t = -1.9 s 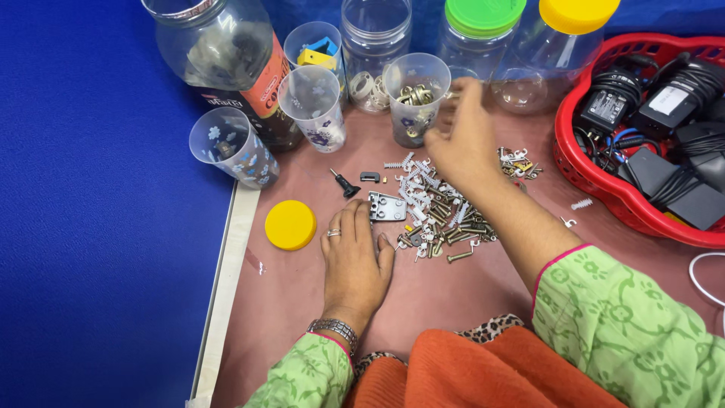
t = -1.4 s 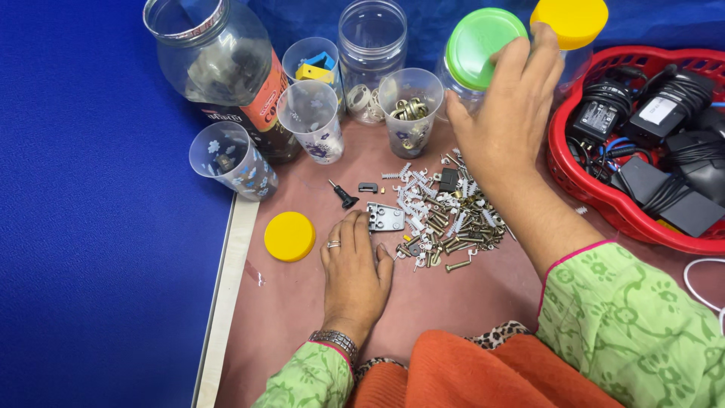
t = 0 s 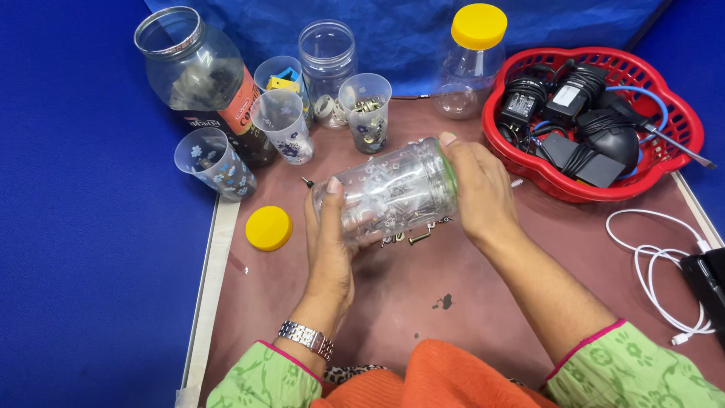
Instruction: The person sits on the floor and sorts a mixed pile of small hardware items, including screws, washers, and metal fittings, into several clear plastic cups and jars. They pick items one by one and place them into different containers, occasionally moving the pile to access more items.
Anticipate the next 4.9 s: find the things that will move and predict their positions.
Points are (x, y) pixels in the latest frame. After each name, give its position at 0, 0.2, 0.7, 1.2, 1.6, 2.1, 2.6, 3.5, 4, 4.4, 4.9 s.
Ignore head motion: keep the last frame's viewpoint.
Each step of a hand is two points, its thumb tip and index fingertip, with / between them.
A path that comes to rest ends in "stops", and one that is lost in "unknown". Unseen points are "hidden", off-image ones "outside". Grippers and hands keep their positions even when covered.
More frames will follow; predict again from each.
clear plastic cup with purple flowers: (366, 111) (366, 111) (366, 111) (366, 111) (365, 93) (396, 80) (417, 106) (443, 68) (466, 63) (371, 114) (350, 125)
clear plastic jar: (383, 195) (365, 193) (362, 194) (333, 170) (315, 164) (318, 160) (348, 170) (378, 162) (351, 147) (312, 153) (315, 162)
green jar lid: (449, 176) (424, 148) (423, 166) (470, 140) (435, 163) (435, 163) (435, 163) (435, 163) (435, 163) (435, 163) (426, 165)
bunch of brass-colored metal clamps: (368, 111) (368, 111) (368, 111) (368, 111) (366, 99) (403, 86) (431, 103) (363, 184) (345, 174) (319, 181) (311, 193)
left hand: (331, 186)/(338, 179) (298, 183)/(343, 193) (293, 180)/(327, 184) (257, 166)/(309, 184) (229, 167)/(277, 178) (241, 165)/(288, 179) (275, 165)/(314, 183) (310, 161)/(358, 168) (297, 167)/(347, 159) (281, 178)/(328, 165) (265, 188)/(318, 180)
right hand: (449, 139)/(444, 156) (425, 179)/(419, 126) (409, 171)/(414, 131) (472, 193)/(457, 130) (369, 137)/(392, 79) (405, 127)/(408, 58) (439, 140)/(431, 73) (501, 86)/(443, 40) (472, 100)/(499, 26) (357, 142)/(378, 95) (420, 192)/(434, 138)

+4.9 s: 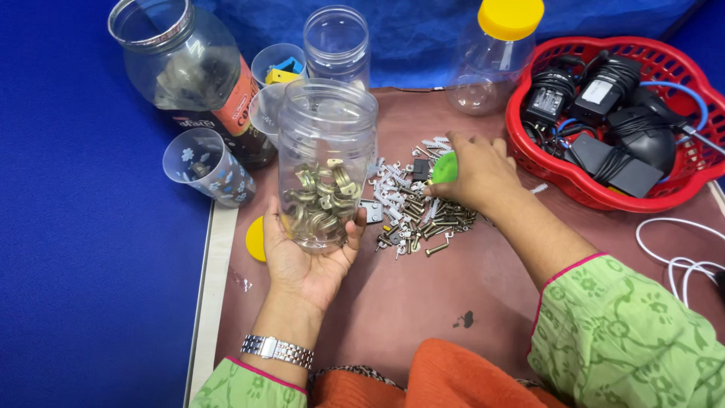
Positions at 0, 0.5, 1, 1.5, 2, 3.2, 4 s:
clear plastic jar: (325, 164) (381, 172) (412, 185) (421, 188) (426, 182) (427, 209) (406, 197)
green jar lid: (447, 169) (506, 152) (524, 158) (522, 162) (536, 146) (563, 212) (523, 171)
bunch of brass-colored metal clamps: (322, 201) (354, 200) (381, 199) (384, 200) (390, 196) (388, 215) (370, 209)
left hand: (271, 194)/(328, 185) (309, 177)/(363, 180) (345, 164)/(386, 181) (358, 160)/(394, 182) (360, 160)/(397, 184) (360, 177)/(399, 200) (343, 166)/(386, 202)
right hand: (436, 195)/(452, 136) (491, 133)/(488, 111) (491, 145)/(483, 114) (486, 184)/(481, 131) (497, 209)/(488, 108) (503, 217)/(491, 135) (483, 236)/(459, 135)

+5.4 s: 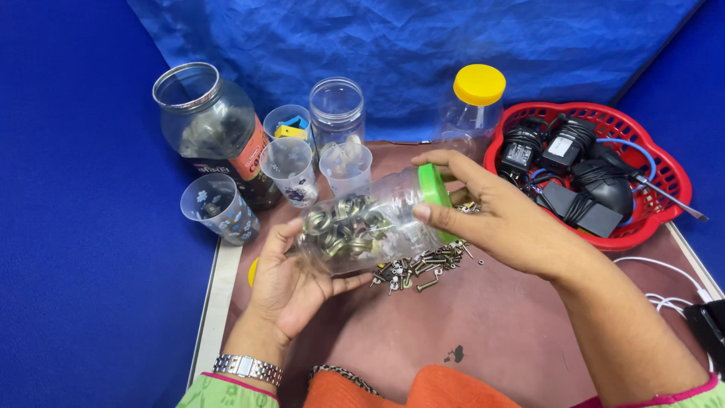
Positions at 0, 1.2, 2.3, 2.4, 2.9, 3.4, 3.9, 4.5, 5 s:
clear plastic cup with purple flowers: (347, 170) (347, 170) (347, 170) (347, 170) (353, 183) (379, 155) (351, 182) stops
clear plastic jar: (369, 224) (353, 220) (397, 117) (392, 122) (389, 170) stops
green jar lid: (437, 202) (370, 174) (391, 80) (386, 82) (368, 89) stops
bunch of brass-colored metal clamps: (342, 228) (334, 233) (396, 138) (392, 141) (393, 155) stops
silver metal plate with holes: hidden hidden (352, 249) (352, 249) (352, 249) (362, 261) (372, 272) (366, 281) (367, 283)
left hand: (295, 217)/(345, 211) (289, 210)/(332, 216) (332, 232)/(339, 220) (331, 229)/(339, 218) (342, 237)/(340, 217) (384, 250)/(373, 212) (364, 278)/(355, 238) (391, 371)/(341, 303) (366, 332)/(351, 293)
right hand: (417, 215)/(414, 174) (382, 185)/(389, 144) (387, 120)/(413, 52) (377, 117)/(399, 59) (367, 191)/(359, 174) (391, 164)/(394, 154) (398, 188)/(388, 162) (413, 376)/(443, 274) (412, 295)/(416, 261)

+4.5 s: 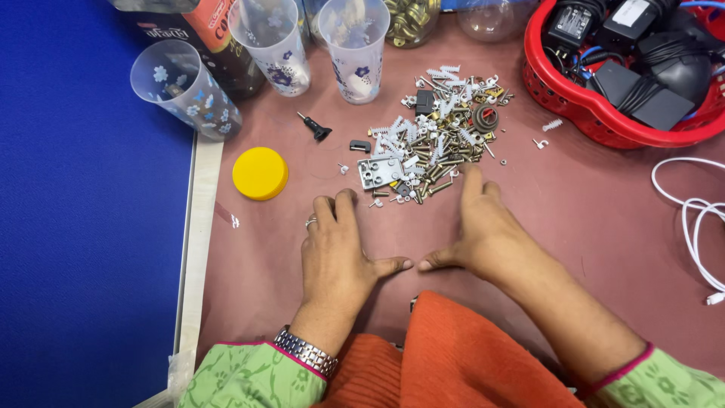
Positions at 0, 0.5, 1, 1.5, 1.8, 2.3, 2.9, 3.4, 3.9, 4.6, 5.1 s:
clear plastic cup with purple flowers: (355, 48) (355, 48) (355, 48) (355, 48) (355, 48) (356, 36) (318, 104) (301, 119) (306, 114) (323, 148) (323, 144)
silver metal plate with holes: (379, 171) (382, 173) (377, 178) (361, 158) (357, 165) stops
pile of mixed screws and small hardware: (436, 134) (437, 137) (443, 137) (438, 136) (437, 139) (448, 124) (446, 130) (451, 109) stops
dark round metal ring: (486, 118) (486, 118) (486, 118) (486, 118) (486, 118) (486, 118) (505, 121) stops
left hand: (405, 264)/(351, 195) (378, 226)/(361, 184) (365, 198)/(362, 181) (363, 195)/(355, 159) (369, 155)/(347, 112) (381, 66)/(331, 22) (361, 132)/(301, 91) (335, 152)/(270, 99) (335, 148)/(279, 98) (352, 184)/(301, 131) (352, 176)/(301, 126)
right hand: (426, 269)/(467, 165) (431, 187)/(440, 148) (485, 170)/(488, 150) (450, 175)/(429, 143) (454, 143)/(442, 115) (524, 150)/(517, 133) (503, 160)/(480, 116) (454, 141)/(439, 116) (440, 121)/(446, 116) (347, 135)/(352, 114) (516, 154)/(508, 126)

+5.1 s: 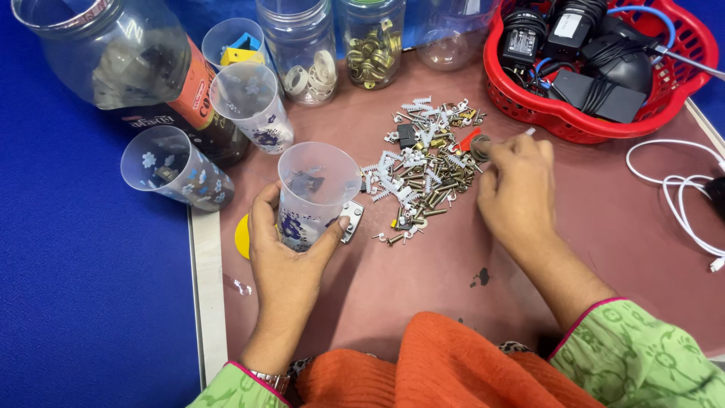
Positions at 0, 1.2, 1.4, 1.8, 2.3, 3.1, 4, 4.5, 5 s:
right hand: (493, 171)/(480, 148) (466, 140)/(459, 138) (467, 147)/(460, 137) (440, 153)/(438, 149) (442, 145)/(444, 142) (351, 152)/(352, 128) (440, 176)/(427, 153) (439, 206)/(416, 177) (424, 170)/(422, 164)

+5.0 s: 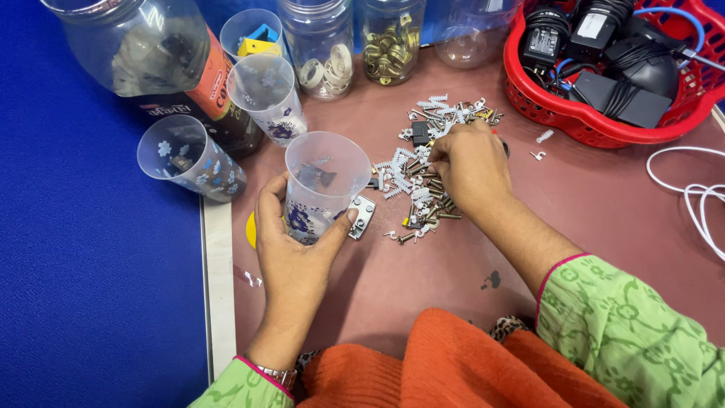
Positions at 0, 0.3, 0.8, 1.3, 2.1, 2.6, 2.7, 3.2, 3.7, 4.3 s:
clear plastic cup with purple flowers: (322, 186) (320, 186) (335, 186) (334, 190) (329, 185) (329, 186) (329, 185) (331, 186) (344, 188) (342, 188)
small white cable clip: (538, 155) (538, 155) (538, 155) (538, 155) (516, 163) (512, 166) (512, 166) (473, 162) (382, 154) hidden
left hand: (352, 214)/(296, 175) (353, 215)/(296, 174) (360, 219)/(309, 175) (362, 222)/(309, 177) (353, 217)/(302, 173) (355, 216)/(303, 173) (355, 217)/(303, 173) (357, 221)/(305, 175) (369, 220)/(317, 175) (367, 221)/(316, 175)
right hand: (436, 167)/(434, 161) (433, 168)/(440, 159) (423, 137)/(432, 132) (355, 172)/(352, 148) (533, 179)/(522, 161) (518, 170)/(519, 164) (517, 172)/(519, 167) (505, 170)/(508, 152) (399, 161)/(377, 144) (430, 153)/(419, 142)

